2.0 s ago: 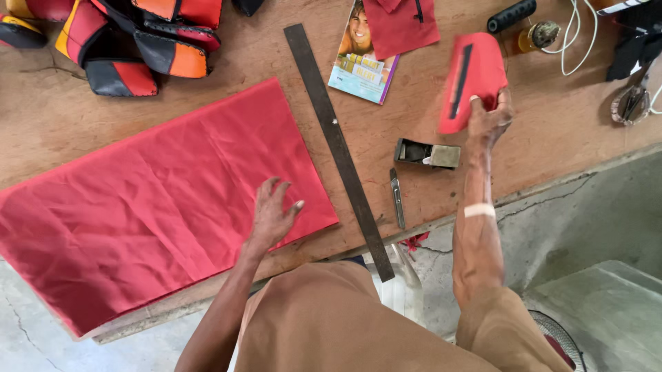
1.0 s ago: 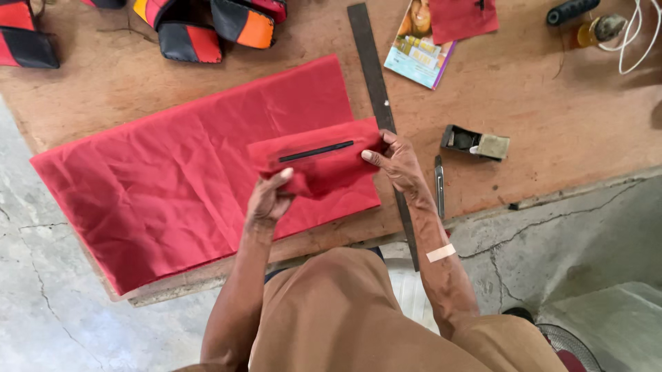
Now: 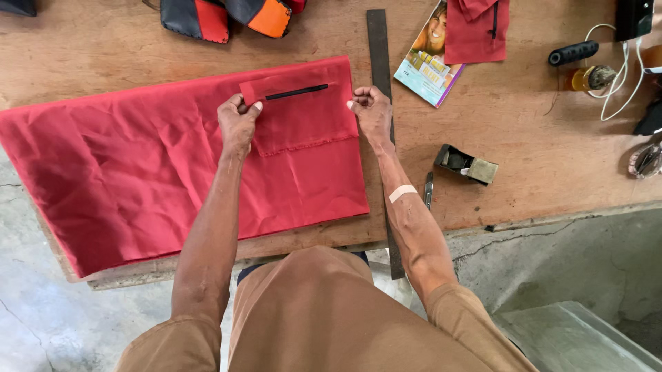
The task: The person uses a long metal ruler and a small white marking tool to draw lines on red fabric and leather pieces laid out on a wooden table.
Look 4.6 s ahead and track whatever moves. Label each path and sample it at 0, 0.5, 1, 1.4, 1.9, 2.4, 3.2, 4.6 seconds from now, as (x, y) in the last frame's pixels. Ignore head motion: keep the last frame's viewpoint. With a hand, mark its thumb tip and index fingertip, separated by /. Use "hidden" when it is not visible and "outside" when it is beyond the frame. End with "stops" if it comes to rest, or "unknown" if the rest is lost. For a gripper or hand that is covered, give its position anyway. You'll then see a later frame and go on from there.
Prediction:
left hand: (261, 105)/(259, 93) (260, 99)/(258, 89) (259, 98)/(257, 89) (254, 109)/(240, 85) (268, 130)/(255, 88) (268, 129)/(250, 91) (252, 198)/(240, 173) (237, 203)/(223, 181)
right hand: (349, 103)/(355, 94) (348, 99)/(355, 92) (350, 100)/(357, 91) (357, 104)/(358, 82) (348, 110)/(343, 78) (366, 117)/(366, 96) (389, 246)/(408, 234) (486, 50)/(520, 43)

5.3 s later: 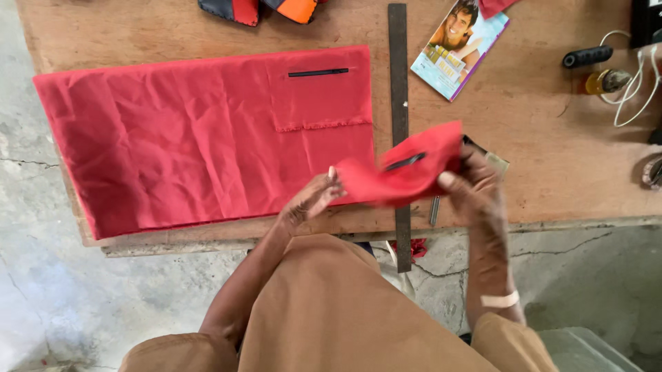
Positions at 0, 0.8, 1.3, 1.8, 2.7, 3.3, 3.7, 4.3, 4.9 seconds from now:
red zippered fabric piece: (405, 170) (329, 173) (344, 197) (328, 161) (325, 161) (323, 161) (337, 157) stops
long dark metal ruler: (400, 134) (400, 134) (400, 134) (400, 134) (400, 134) (400, 134) (400, 134) (403, 133) (368, 142)
left hand: (327, 175)/(338, 168) (309, 197)/(312, 206) (322, 231)/(333, 198) (291, 177)/(280, 161) (292, 182)/(281, 170) (293, 183)/(281, 171) (282, 162)/(273, 141) (292, 133)/(283, 107) (319, 143)/(322, 127)
right hand: (448, 173)/(449, 149) (354, 196)/(354, 181) (385, 201)/(377, 178) (374, 180)/(376, 175) (408, 222)/(409, 223) (403, 248)/(410, 254) (402, 249)/(418, 250) (402, 245)/(400, 244) (388, 276)/(391, 286)

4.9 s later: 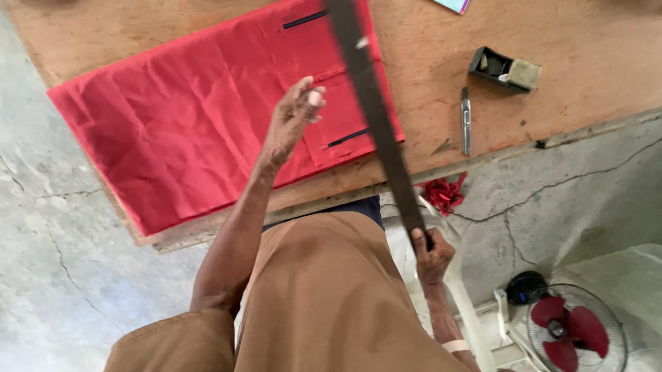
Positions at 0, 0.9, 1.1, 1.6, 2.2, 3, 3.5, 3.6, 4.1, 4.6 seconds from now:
long dark metal ruler: (365, 85) (256, 126) (249, 119) (259, 109) (251, 112) (255, 110) (256, 117) stops
left hand: (310, 96)/(312, 79) (227, 80)/(188, 72) (231, 80)/(206, 67) (255, 83)/(240, 61) (258, 90)/(228, 28) stops
right hand: (417, 228)/(422, 238) (344, 253)/(359, 266) (335, 241)/(345, 241) (309, 196)/(312, 192) (305, 199)/(317, 201) (308, 195)/(319, 201) stops

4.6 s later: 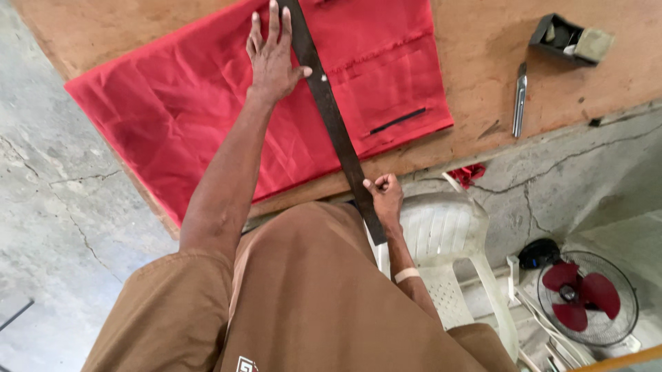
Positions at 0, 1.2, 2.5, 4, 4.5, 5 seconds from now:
red zippered fabric piece: (389, 96) (389, 96) (389, 96) (493, 91) (489, 82) (488, 86)
left hand: (310, 73)/(284, 9) (308, 78)/outside (313, 85)/(286, 2) (316, 84)/(284, 7) (318, 83)/(287, 5) (316, 83)/(285, 11)
right hand: (366, 181)/(378, 185) (350, 88)/(356, 44) (364, 190)/(373, 186) (534, 101)/(541, 99) (521, 96)/(530, 99) (518, 89)/(532, 83)

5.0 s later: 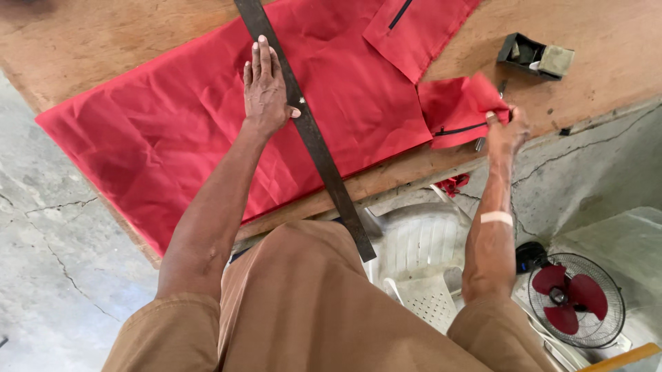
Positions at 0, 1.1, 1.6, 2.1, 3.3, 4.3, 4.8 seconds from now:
red zippered fabric piece: (463, 110) (388, 56) stops
silver utility knife: (491, 118) (474, 102) (275, 20) (274, 30) (340, 176) (278, 17) (289, 47)
left hand: (301, 114)/(268, 48) (309, 121)/(269, 47) (305, 123)/(267, 49) stops
right hand: (490, 113)/(503, 107) (484, 88)/(480, 87) (281, 38)/(283, 27) (278, 48)/(280, 22) (343, 188)/(345, 168) (281, 26)/(285, 16) (293, 61)/(296, 40)

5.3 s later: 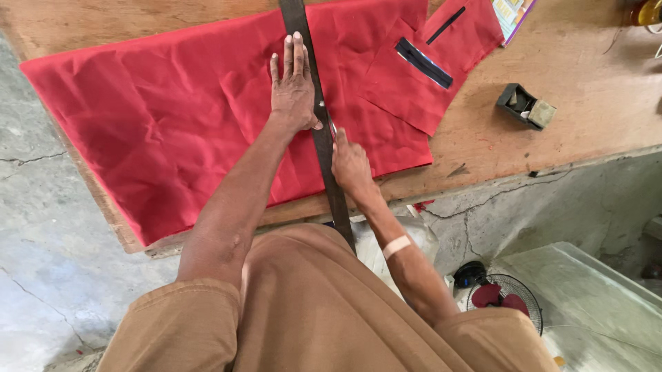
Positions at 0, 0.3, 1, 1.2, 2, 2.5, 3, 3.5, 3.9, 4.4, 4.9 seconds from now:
silver utility knife: (335, 136) (343, 183) (355, 117) (325, 25) (328, 92) (344, 177) (365, 207) (317, 7) (314, 24) (312, 12) (330, 99)
right hand: (334, 146)/(342, 128) (343, 193)/(349, 176) (356, 128)/(356, 118) (326, 38)/(328, 32) (328, 104)/(335, 85) (343, 187)/(349, 170) (364, 209)/(361, 197) (316, 19)/(322, 8) (316, 33)/(321, 24) (311, 27)/(317, 16) (330, 111)/(337, 94)

